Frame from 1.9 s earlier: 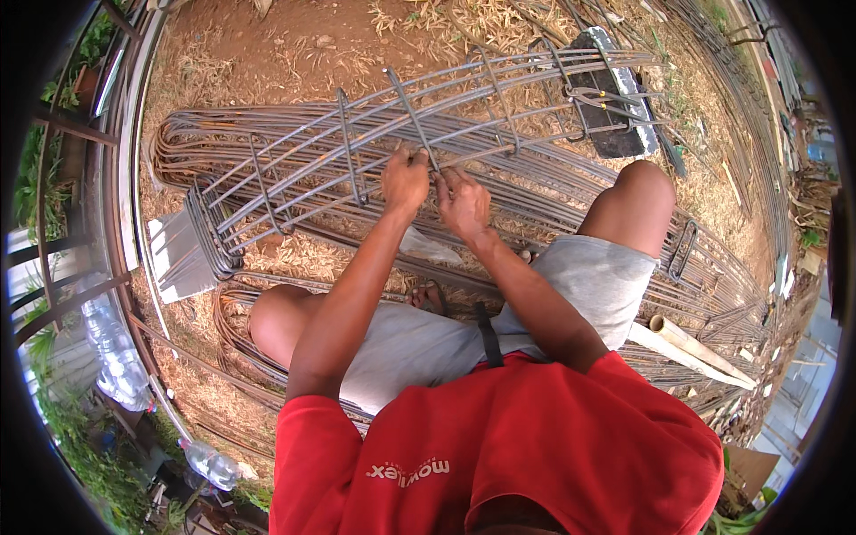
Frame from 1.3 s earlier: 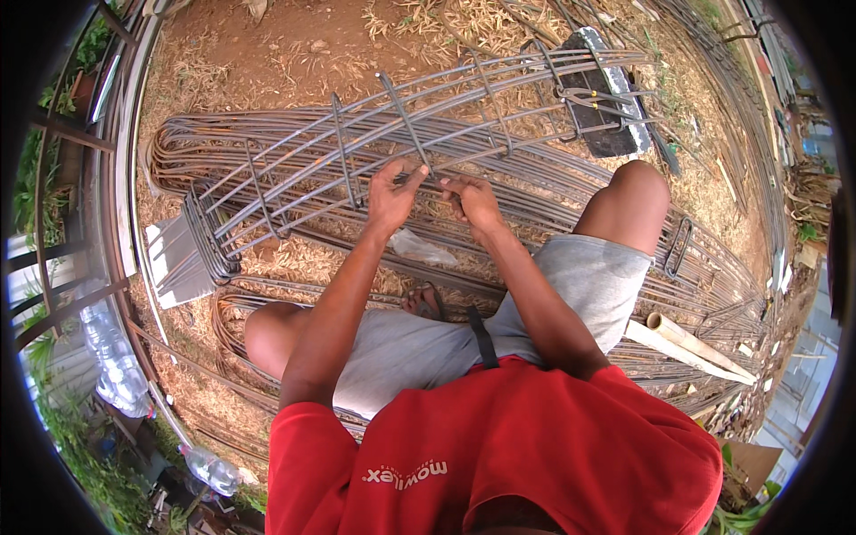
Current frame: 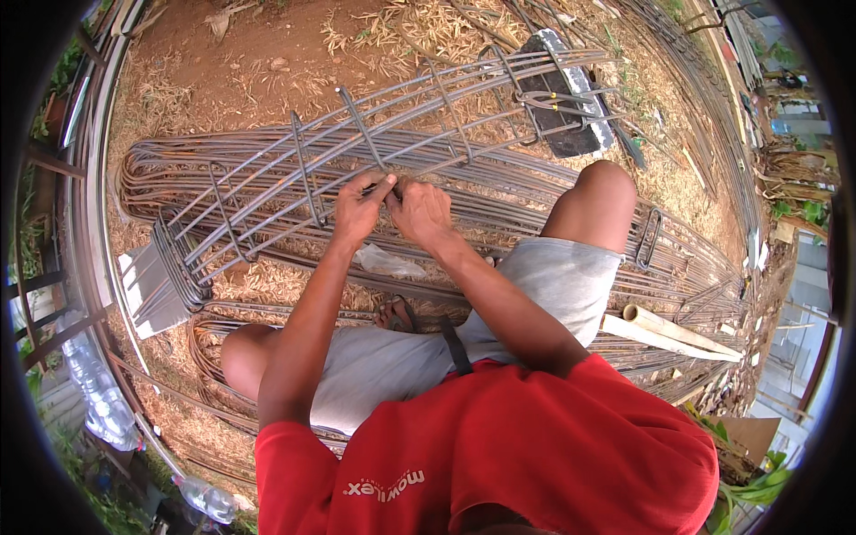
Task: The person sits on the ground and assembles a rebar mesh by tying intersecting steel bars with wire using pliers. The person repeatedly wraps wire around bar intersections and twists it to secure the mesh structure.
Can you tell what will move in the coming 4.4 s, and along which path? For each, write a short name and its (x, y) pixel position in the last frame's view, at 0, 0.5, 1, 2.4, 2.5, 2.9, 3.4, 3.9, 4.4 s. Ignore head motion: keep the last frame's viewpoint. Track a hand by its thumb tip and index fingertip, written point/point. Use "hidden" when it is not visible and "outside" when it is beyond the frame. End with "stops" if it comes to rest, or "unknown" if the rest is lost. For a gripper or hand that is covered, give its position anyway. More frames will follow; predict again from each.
black-handled pliers with yellow bands: (552, 102) (552, 102) (553, 99) (435, 222) (437, 223) (430, 218) (419, 228) (438, 220) (424, 235)
left hand: (391, 180)/(393, 180) (389, 178)/(381, 182) (393, 174)/(386, 189) (399, 163)/(390, 176) stops
right hand: (394, 195)/(402, 195) (396, 185)/(387, 201) (551, 110)/(558, 88) (429, 222)/(442, 213) (431, 222)/(443, 214) (421, 229)/(436, 219) (413, 236)/(413, 241) (427, 219)/(444, 223) (413, 228)/(423, 243)

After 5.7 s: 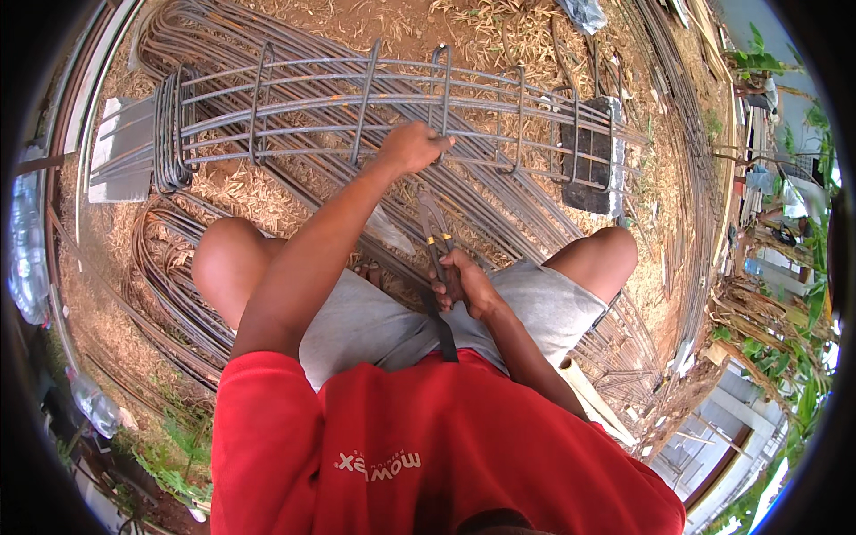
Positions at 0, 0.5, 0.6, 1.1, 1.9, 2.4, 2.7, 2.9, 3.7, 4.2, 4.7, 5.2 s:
black-handled pliers with yellow bands: (439, 239) (496, 214) (491, 211) (479, 227) (467, 220) (459, 215) stops
thin tie wire: hidden (481, 160) (453, 143) (423, 115) (422, 165) (370, 188) (361, 183) stops
left hand: (453, 144)/(433, 151) (468, 169)/(470, 166) (447, 153)/(451, 146) (417, 124)/(422, 118) (424, 119)/(417, 120) (350, 168)/(361, 138) (352, 167)/(361, 137) (349, 165)/(362, 137) (343, 148)/(357, 134) stops
right hand: (446, 254)/(434, 275) (503, 225)/(478, 251) (493, 227)/(469, 236) (479, 246)/(473, 227) (430, 182)/(416, 169) (389, 215)/(381, 209) (371, 200)/(362, 193) (375, 215)/(366, 207) (367, 211)/(357, 203) (364, 215)/(352, 213) (365, 209)/(356, 213) (371, 213)/(356, 214)

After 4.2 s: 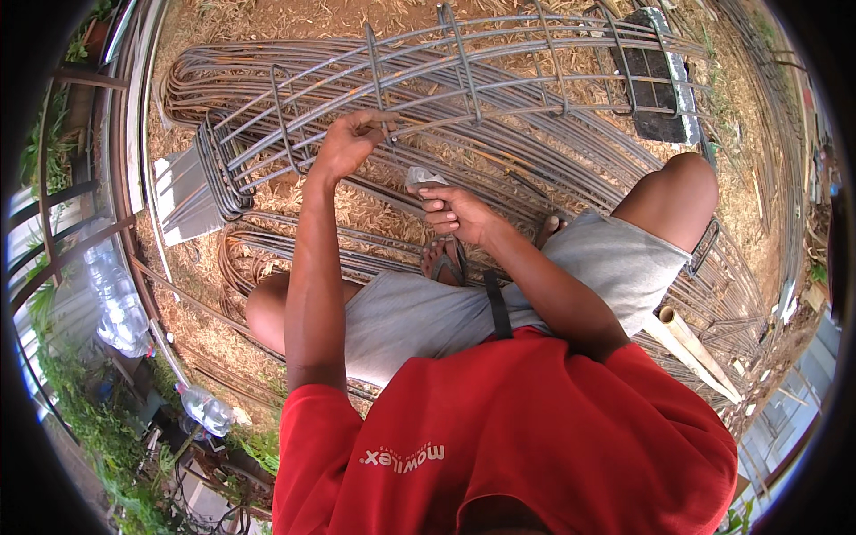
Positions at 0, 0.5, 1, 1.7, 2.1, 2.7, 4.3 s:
thin tie wire: (407, 163) (402, 157) (404, 160) (406, 151) (401, 157) (397, 159) (390, 139)
left hand: (383, 134)/(393, 118) (382, 134)/(392, 122) (383, 134)/(394, 118) (380, 135)/(393, 117) (380, 134)/(386, 121) (377, 132)/(368, 133) (385, 117)/(382, 115)
right hand: (422, 192)/(411, 193) (420, 187)/(414, 192) (427, 189)/(414, 193) (428, 163)/(417, 171) (410, 175)/(406, 177) (404, 175)/(402, 176) (387, 154)/(400, 161)

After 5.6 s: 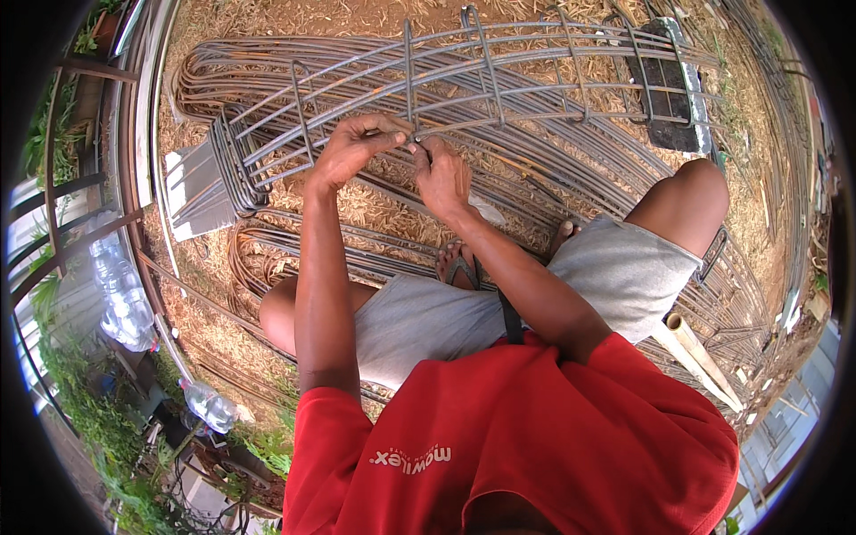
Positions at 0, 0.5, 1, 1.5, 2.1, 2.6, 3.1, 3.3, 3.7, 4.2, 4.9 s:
left hand: (401, 142)/(403, 138) (406, 166)/(406, 155) (400, 172)/(404, 156) (402, 142)/(390, 127) (381, 146)/(369, 139) (393, 131)/(385, 133) (394, 136)/(389, 134) (398, 138)/(390, 135) (405, 139)/(399, 129) (400, 130)/(395, 129) (407, 140)/(404, 136)

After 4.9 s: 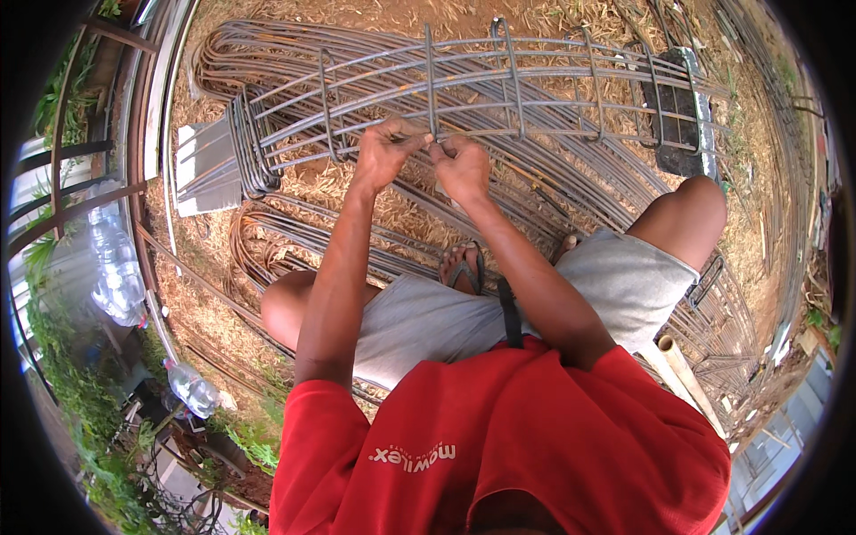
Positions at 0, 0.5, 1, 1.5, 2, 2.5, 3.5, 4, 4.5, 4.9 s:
black-handled pliers with yellow bands: (538, 189) (538, 189) (538, 189) (538, 189) (538, 189) (538, 189) (539, 192) (539, 193) (524, 191) (488, 186)
thin tie wire: (433, 140) (439, 147) (418, 150) (434, 140) stops
left hand: (427, 139)/(424, 135) (433, 142)/(427, 139) (426, 153)/(432, 140) (431, 145)/(432, 135) (432, 137)/(431, 131) (434, 126)/(427, 130) (437, 115)/(431, 123) stops
right hand: (430, 146)/(439, 156) (441, 155)/(437, 163) (418, 153)/(420, 161) (439, 143)/(447, 142) (433, 147)/(445, 144) (432, 139)/(442, 149) (522, 194)/(530, 195) (531, 200)/(543, 199) (524, 206)/(528, 195) (482, 198)/(489, 195)

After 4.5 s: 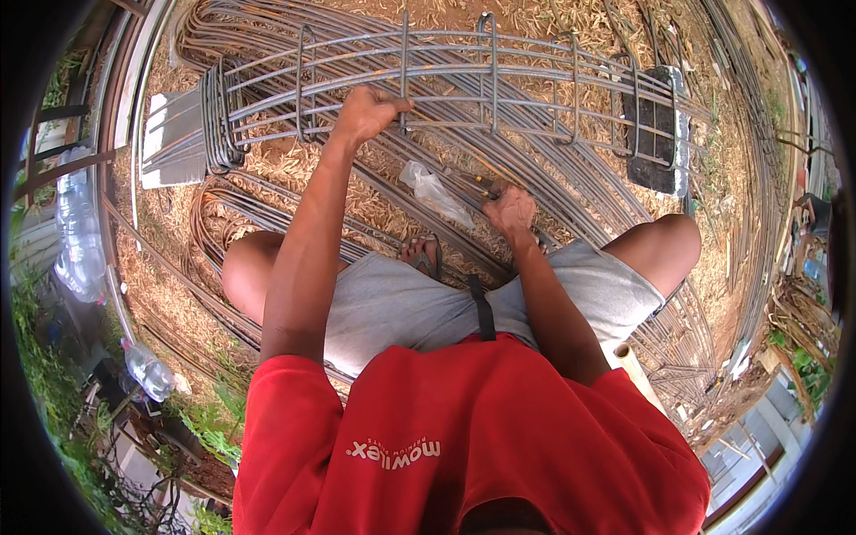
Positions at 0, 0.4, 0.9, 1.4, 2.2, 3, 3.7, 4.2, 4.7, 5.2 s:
black-handled pliers with yellow bands: (490, 189) (451, 180) (422, 149) (427, 179) (410, 176) (427, 173) (405, 182) (414, 182) (409, 194) (393, 177)
left hand: (407, 106)/(402, 109) (409, 104)/(401, 107) (414, 102)/(400, 112) (416, 98)/(404, 112) (417, 100)/(402, 117) (420, 98)/(405, 114) stops
right hand: (488, 203)/(494, 192) (447, 191)/(453, 189) (446, 132)/(431, 134) (446, 176)/(432, 169) (406, 160)/(408, 169) (437, 155)/(442, 164) (417, 162)/(416, 177) (411, 187)/(426, 177) (422, 186)/(427, 192) (435, 177)/(404, 198)

